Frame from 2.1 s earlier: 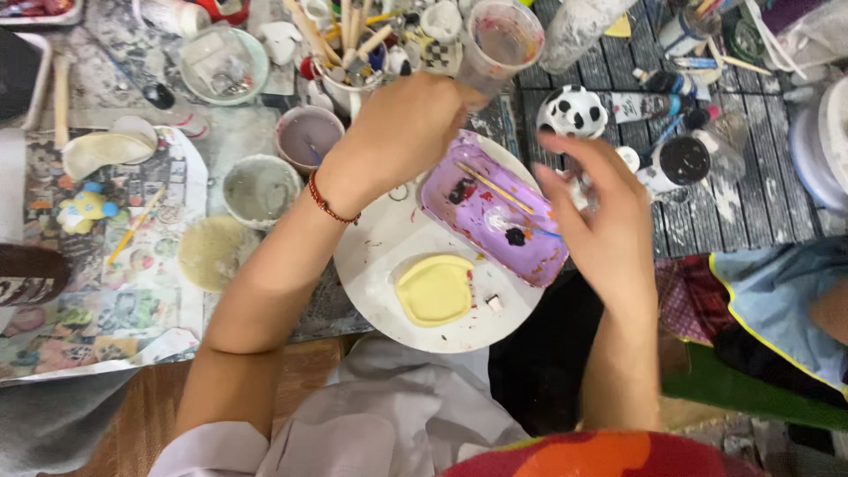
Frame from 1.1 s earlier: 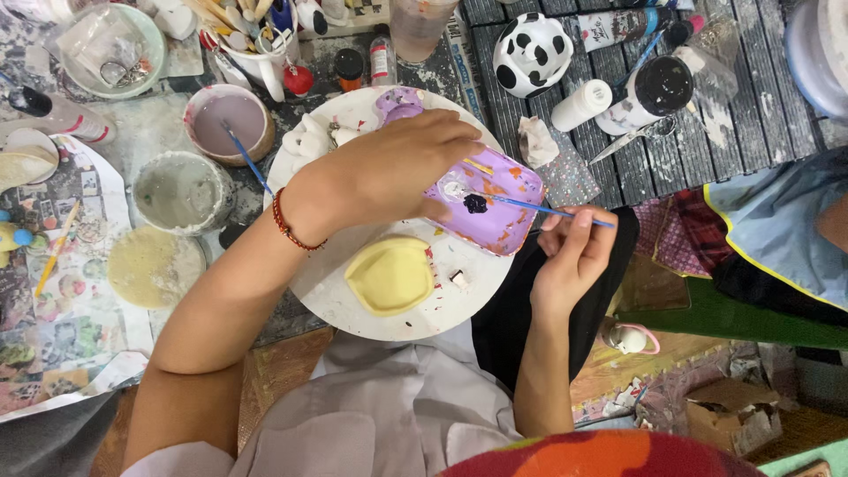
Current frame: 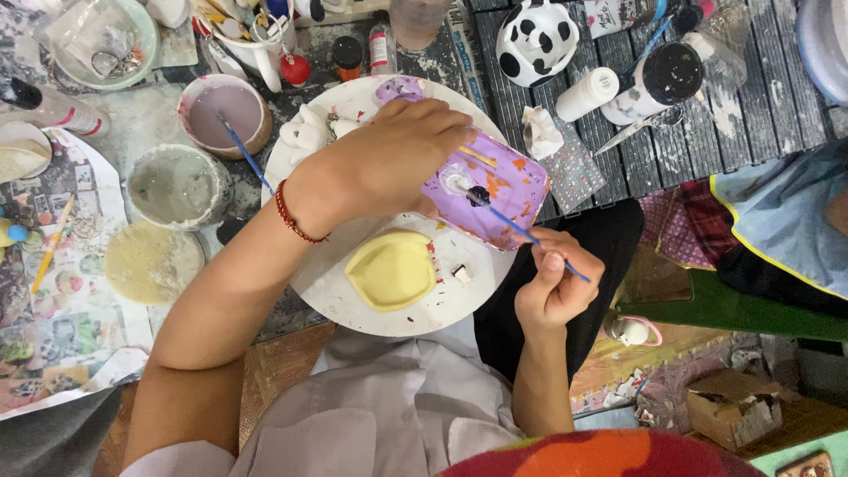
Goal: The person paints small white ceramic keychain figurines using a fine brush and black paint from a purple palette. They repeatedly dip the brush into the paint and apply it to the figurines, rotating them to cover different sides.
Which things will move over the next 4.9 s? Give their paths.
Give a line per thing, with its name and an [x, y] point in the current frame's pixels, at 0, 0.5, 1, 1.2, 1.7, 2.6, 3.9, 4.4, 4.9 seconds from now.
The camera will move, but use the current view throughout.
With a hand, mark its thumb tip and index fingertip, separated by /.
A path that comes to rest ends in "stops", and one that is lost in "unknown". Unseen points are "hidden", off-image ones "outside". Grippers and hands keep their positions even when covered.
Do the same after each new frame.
right hand: [556, 255]/[560, 247] [556, 253]/[559, 246] [552, 258]/[561, 251] [552, 254]/[560, 247] [549, 259]/[557, 252] [539, 254]/[526, 259] [544, 267]/[555, 259] [565, 257]/[573, 255] [550, 267]/[564, 263]

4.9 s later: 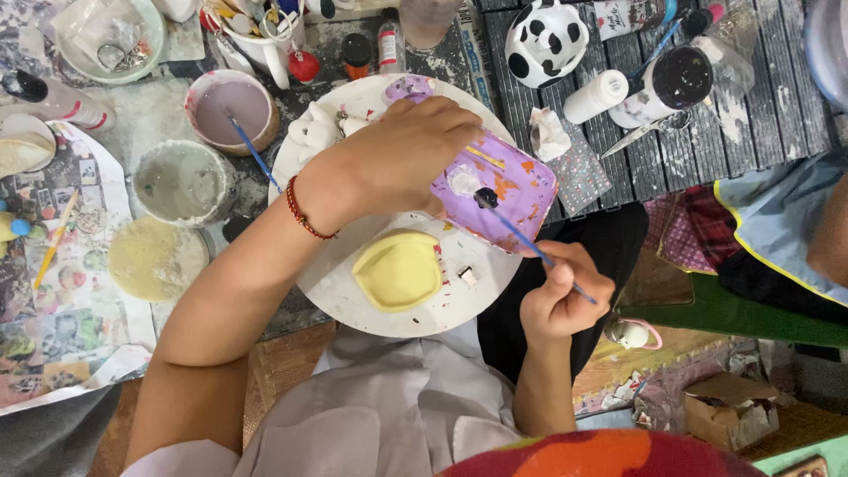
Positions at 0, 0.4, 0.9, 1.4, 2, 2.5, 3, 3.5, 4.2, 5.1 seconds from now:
blue fine paintbrush: [537, 250] [523, 244] [519, 240] [533, 248] [527, 248] [538, 245] [534, 230] [562, 234] [618, 290] [729, 278]
small white ceramic figurine: [468, 276] [468, 276] [468, 276] [468, 276] [468, 276] [468, 276] [468, 276] [468, 276] hidden [569, 249]
purple paint palette tray: [486, 186] [495, 185] [495, 185] [494, 184] [494, 183] [495, 187] [486, 175] [491, 173] [528, 154] [528, 154]
left hand: [431, 216]/[477, 134] [429, 217]/[477, 133] [428, 216]/[476, 133] [428, 218]/[476, 135] [429, 215]/[477, 130] [430, 216]/[477, 131] [432, 210]/[468, 121] [432, 206]/[474, 116] [465, 260]/[474, 251] [538, 263]/[580, 225]
right hand: [557, 267]/[571, 262] [541, 262]/[553, 259] [545, 257]/[552, 257] [551, 258]/[551, 260] [551, 270]/[554, 259] [560, 261]/[567, 254] [561, 242]/[569, 237] [616, 261]/[607, 249] [685, 306]/[648, 295] [752, 311]/[739, 284]

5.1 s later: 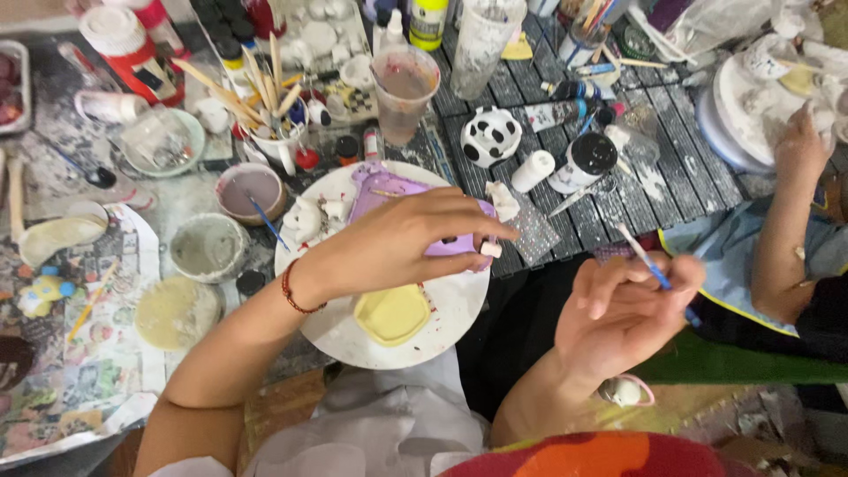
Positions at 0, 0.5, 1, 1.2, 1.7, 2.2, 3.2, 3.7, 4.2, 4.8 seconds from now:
blue fine paintbrush: [659, 274] [613, 342] [615, 352] [608, 357] [611, 351] [593, 352] [621, 354] [646, 321] [623, 335] [623, 332]
small white ceramic figurine: [490, 248] [513, 269] [521, 280] [518, 275] [518, 269] [517, 265] [518, 248] [518, 251] [508, 252] [509, 252]
left hand: [485, 270]/[514, 236] [502, 289]/[508, 254] [505, 295]/[512, 258] [500, 291]/[509, 255] [502, 287]/[514, 253] [500, 287]/[513, 250] [498, 263]/[524, 235] [498, 263]/[522, 244] [486, 272]/[511, 243] [488, 273]/[513, 243]
right hand: [681, 300]/[668, 279] [631, 339]/[616, 323] [615, 339]/[613, 323] [616, 349]/[612, 329] [610, 343]/[613, 328] [610, 347]/[609, 331] [640, 347]/[636, 329] [638, 327]/[633, 314] [586, 314]/[596, 302] [582, 308]/[595, 297]

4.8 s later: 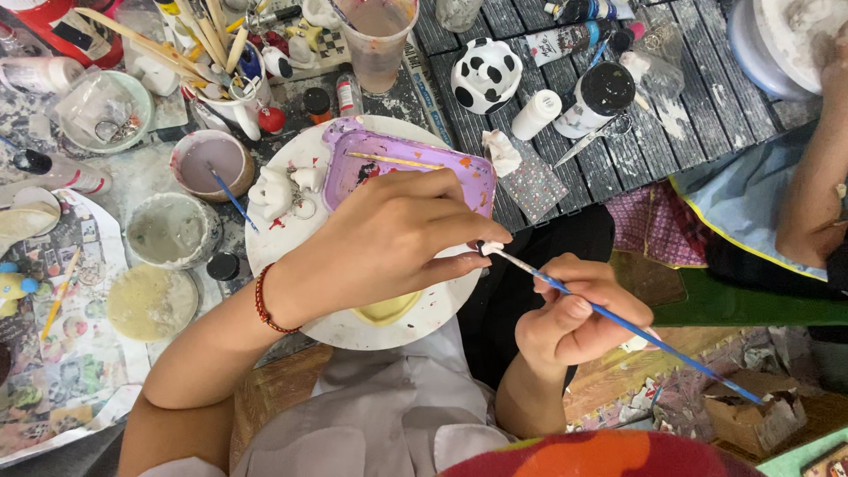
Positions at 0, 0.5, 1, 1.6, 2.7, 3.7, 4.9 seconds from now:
blue fine paintbrush: [623, 323] [619, 332] [609, 344] [596, 345] [590, 346] [564, 345] [558, 346]
right hand: [578, 301]/[592, 288] [580, 303]/[594, 289] [571, 320]/[584, 304] [565, 326]/[576, 307] [566, 329]/[584, 315] [553, 333]/[576, 327] [545, 328]/[570, 325]

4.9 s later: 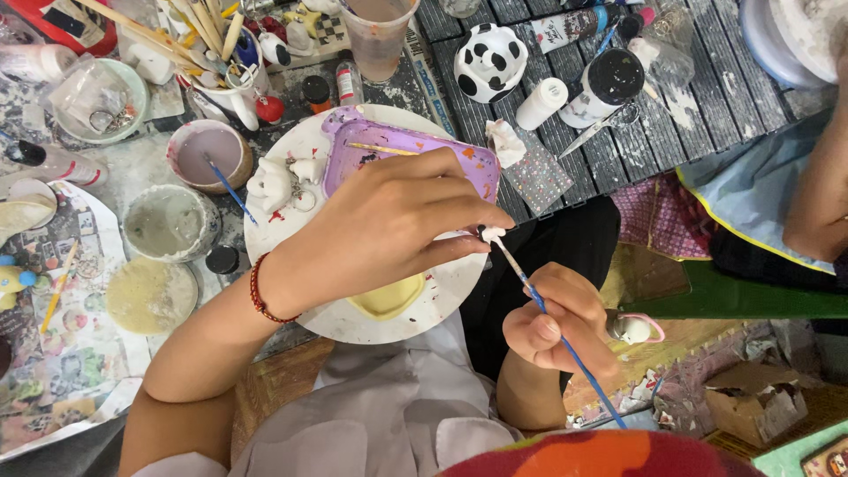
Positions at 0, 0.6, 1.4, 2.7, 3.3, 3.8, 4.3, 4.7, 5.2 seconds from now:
blue fine paintbrush: [563, 341] [582, 342] [567, 342] [565, 336] stops
right hand: [550, 322]/[576, 320] [579, 335]/[598, 330] [567, 338]/[589, 339] [557, 330]/[581, 332] [559, 325]/[576, 322] [555, 321]/[580, 320] stops

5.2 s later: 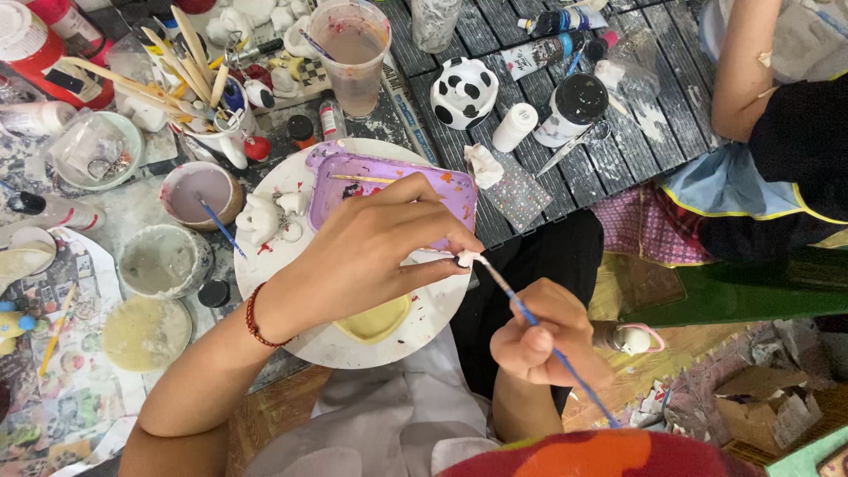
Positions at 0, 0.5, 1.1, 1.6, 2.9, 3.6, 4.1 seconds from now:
blue fine paintbrush: [550, 344] [546, 349] [542, 352] [549, 353] [622, 360] [609, 331] [610, 356]
small white ceramic figurine: [466, 258] [469, 263] [470, 265] [470, 266] [483, 287] [503, 350] [502, 366]
left hand: [459, 275]/[469, 249] [457, 280]/[470, 253] [463, 288]/[477, 255] [464, 290]/[478, 257] [473, 319]/[490, 283] [502, 368]/[505, 343] [498, 388]/[507, 360]
right hand: [540, 336]/[564, 331] [544, 342]/[568, 338] [542, 350]/[567, 348] [548, 349]/[571, 346] [622, 349]/[625, 345] [624, 323]/[610, 330] [628, 358]/[601, 353]

